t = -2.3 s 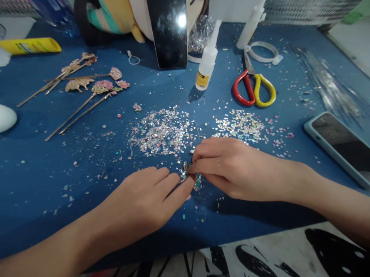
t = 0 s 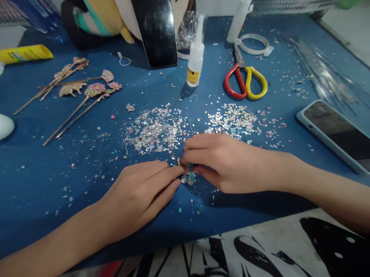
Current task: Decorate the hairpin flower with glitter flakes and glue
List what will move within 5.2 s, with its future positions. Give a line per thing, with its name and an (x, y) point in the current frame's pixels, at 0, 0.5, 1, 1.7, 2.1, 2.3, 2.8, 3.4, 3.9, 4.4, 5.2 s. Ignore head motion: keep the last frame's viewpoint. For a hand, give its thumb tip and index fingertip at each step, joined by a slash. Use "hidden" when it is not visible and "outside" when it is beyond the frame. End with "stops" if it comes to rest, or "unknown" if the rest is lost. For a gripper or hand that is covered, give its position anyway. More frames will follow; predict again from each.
gold hairpin with blue glitter flower: (188, 175) (188, 175) (187, 174) (187, 175) (187, 176) (187, 175) (187, 174) (186, 173) (186, 173) (197, 173) (197, 173)
left hand: (176, 181)/(184, 172) (177, 176)/(184, 169) (174, 177)/(176, 176) (173, 181)/(183, 174) (173, 180)/(183, 174) (173, 179)/(183, 173) (172, 180)/(182, 174) (167, 173)/(175, 175) (170, 171)/(179, 173) (170, 170)/(170, 176) (187, 174)/(185, 179)
right hand: (200, 166)/(187, 171) (200, 164)/(191, 170) (201, 165)/(186, 170) (197, 163)/(184, 170) (196, 164)/(185, 172) (195, 163)/(183, 171) (195, 160)/(184, 166) (202, 155)/(187, 163) (227, 116)/(230, 131) (255, 127)/(263, 140) (256, 140)/(257, 140)

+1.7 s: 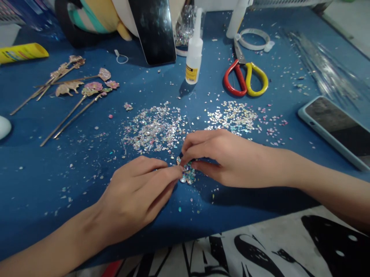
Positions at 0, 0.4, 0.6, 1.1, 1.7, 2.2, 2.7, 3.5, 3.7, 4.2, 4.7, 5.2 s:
gold hairpin with blue glitter flower: (187, 174) (187, 175) (187, 174) (187, 174) (186, 172) (186, 172) (196, 171) stops
left hand: (173, 180)/(182, 173) (173, 180)/(182, 174) (173, 178)/(182, 172) (172, 179)/(182, 173) (166, 173)/(174, 175) (169, 171)/(178, 173) (169, 170)/(169, 175) (186, 173)/(185, 178) (191, 166)/(192, 168) (192, 161)/(187, 168) (188, 158)/(189, 162) (169, 143)/(166, 158)
right hand: (196, 162)/(183, 169) (196, 163)/(184, 171) (194, 162)/(183, 170) (195, 159)/(184, 165) (202, 153)/(187, 162) (227, 114)/(230, 129) (256, 125)/(264, 138) (257, 138)/(258, 138) (259, 133)/(259, 138) (258, 131)/(257, 133) (262, 130)/(260, 134) (232, 110)/(223, 99)

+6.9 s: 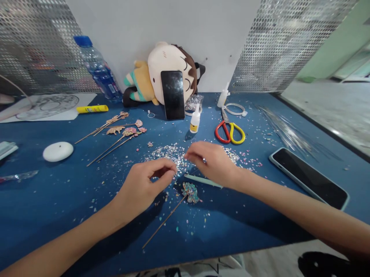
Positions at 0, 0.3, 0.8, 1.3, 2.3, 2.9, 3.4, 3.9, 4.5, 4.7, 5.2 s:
small white glue bottle with yellow label: (195, 121) (195, 121) (192, 123) (191, 121) (191, 167) (191, 167) (191, 168) (190, 170) (191, 167) stops
left hand: (172, 171)/(174, 177) (166, 167)/(169, 174) (170, 174)/(171, 178) (169, 173)/(173, 177) (173, 180)/(181, 176) (175, 181)/(182, 176) (176, 181)/(183, 175) (176, 181)/(182, 177) (175, 181)/(182, 176) (176, 181)/(183, 175) (177, 181)/(185, 174)
right hand: (187, 153)/(191, 160) (196, 129)/(208, 107) (191, 135)/(189, 121) (191, 131)/(192, 118) (185, 167)/(190, 155) (184, 167)/(189, 156) (184, 169)/(190, 158) (182, 172)/(189, 160) (185, 166)/(190, 157) (185, 165)/(190, 156) (185, 163)/(192, 155)

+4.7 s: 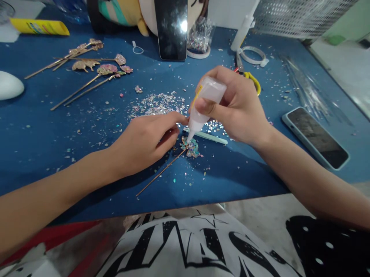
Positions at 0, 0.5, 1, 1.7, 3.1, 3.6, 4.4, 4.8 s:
small white glue bottle with yellow label: (204, 105) (204, 104) (203, 105) (204, 104) (205, 103) (205, 107) (202, 119) (201, 121)
left hand: (177, 131)/(186, 126) (179, 131)/(188, 125) (177, 132)/(185, 125) (178, 132)/(186, 126) (178, 133)/(187, 124) (175, 131)/(184, 127) (177, 135)/(179, 137) (178, 136)/(179, 137)
right hand: (193, 103)/(200, 94) (194, 100)/(202, 94) (194, 101)/(201, 96) (193, 100)/(201, 96) (195, 99)/(203, 93) (191, 113)/(200, 99) (185, 133)/(186, 120) (182, 133)/(187, 121)

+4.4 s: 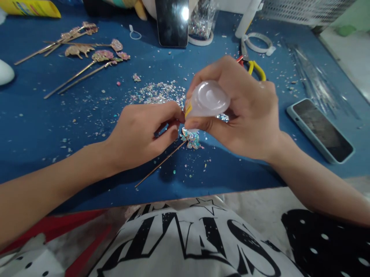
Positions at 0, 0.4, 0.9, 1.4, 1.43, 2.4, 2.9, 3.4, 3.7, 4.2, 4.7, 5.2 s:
small white glue bottle with yellow label: (205, 103) (203, 106) (202, 106) (207, 101) (208, 100) (252, 54) (257, 53) (259, 50) (259, 50) (258, 50) (258, 50) (258, 55)
left hand: (177, 124)/(179, 127) (178, 125)/(179, 127) (180, 124)/(178, 128) (177, 123)/(179, 126) (177, 123)/(180, 125) (185, 123)/(188, 126) (187, 128)/(193, 124) (188, 129)/(194, 121) (187, 128)/(196, 120) (176, 135)/(189, 123) (177, 133)/(190, 122) (176, 120)/(182, 110)
right hand: (186, 119)/(187, 104) (183, 120)/(189, 106) (182, 125)/(191, 107) (185, 117)/(187, 103) (186, 117)/(188, 102) (262, 26)/(250, 45) (266, 24)/(255, 44) (269, 24)/(256, 51) (267, 26)/(255, 52) (269, 22)/(250, 56) (269, 21)/(249, 54) (259, 32)/(252, 48)

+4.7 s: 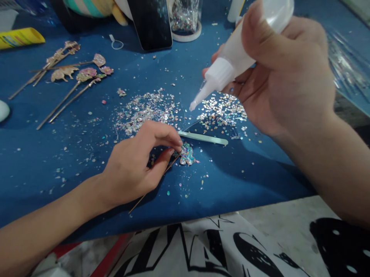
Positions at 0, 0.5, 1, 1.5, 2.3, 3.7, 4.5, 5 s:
small white glue bottle with yellow label: (242, 46) (242, 53) (208, 104) (205, 111) (205, 103) hidden (208, 116) (241, 64)
left hand: (165, 151)/(175, 140) (158, 140)/(162, 132) (165, 133)/(159, 137) (148, 135)/(162, 138) (158, 152)/(161, 153) (162, 154)/(170, 163) (168, 158)/(171, 165) (168, 158)/(171, 166)
right hand: (252, 4)/(231, 55) (239, 23)/(232, 46) (190, 113)/(199, 92) (185, 124)/(197, 100) (192, 92)/(200, 98) unknown

